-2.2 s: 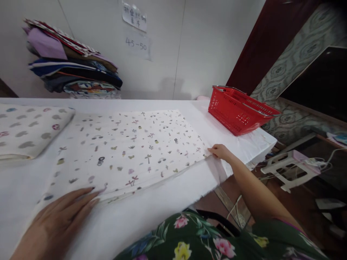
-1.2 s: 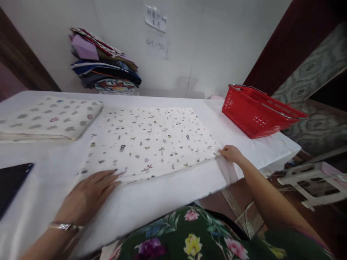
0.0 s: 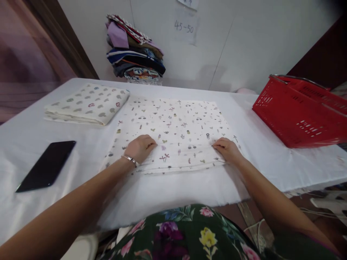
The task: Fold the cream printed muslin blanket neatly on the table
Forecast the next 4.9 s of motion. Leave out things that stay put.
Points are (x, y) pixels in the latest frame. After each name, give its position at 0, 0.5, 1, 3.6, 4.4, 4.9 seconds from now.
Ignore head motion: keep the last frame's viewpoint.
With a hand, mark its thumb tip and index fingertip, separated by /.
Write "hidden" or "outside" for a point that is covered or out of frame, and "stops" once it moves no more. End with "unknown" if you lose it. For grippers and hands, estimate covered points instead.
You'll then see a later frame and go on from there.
cream muslin blanket with small plant and animal prints: (172, 130) (174, 130) (172, 130) (174, 129) (168, 127) (168, 124)
left hand: (156, 145)/(155, 148) (170, 158)/(167, 157) (174, 164)/(168, 166) (177, 173)/(174, 172) (174, 168)/(173, 171) (183, 165)/(184, 165)
right hand: (215, 146)/(213, 148) (210, 137)/(207, 139) (196, 128)/(193, 128) (133, 110)/(136, 105) (190, 124)/(189, 118) (227, 144)/(225, 144)

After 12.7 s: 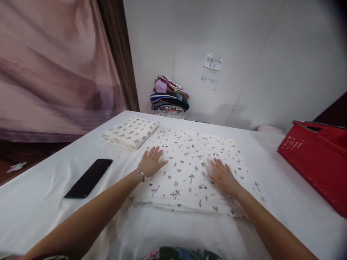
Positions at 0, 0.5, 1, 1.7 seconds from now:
left hand: (165, 161)/(161, 151) (162, 153)/(159, 147) (153, 157)/(158, 155) (157, 156)/(158, 153)
right hand: (210, 173)/(211, 162) (203, 163)/(205, 154) (216, 142)/(220, 138) (220, 142)/(224, 140)

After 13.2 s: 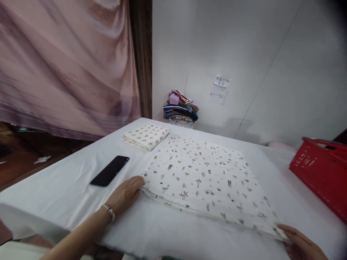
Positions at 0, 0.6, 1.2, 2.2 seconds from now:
left hand: (137, 189)/(145, 184) (150, 163)/(150, 158) (148, 164)/(149, 160) (187, 207)/(189, 203)
right hand: (285, 232)/(280, 228) (289, 205)/(286, 199) (294, 212)/(288, 204) (285, 225)/(281, 219)

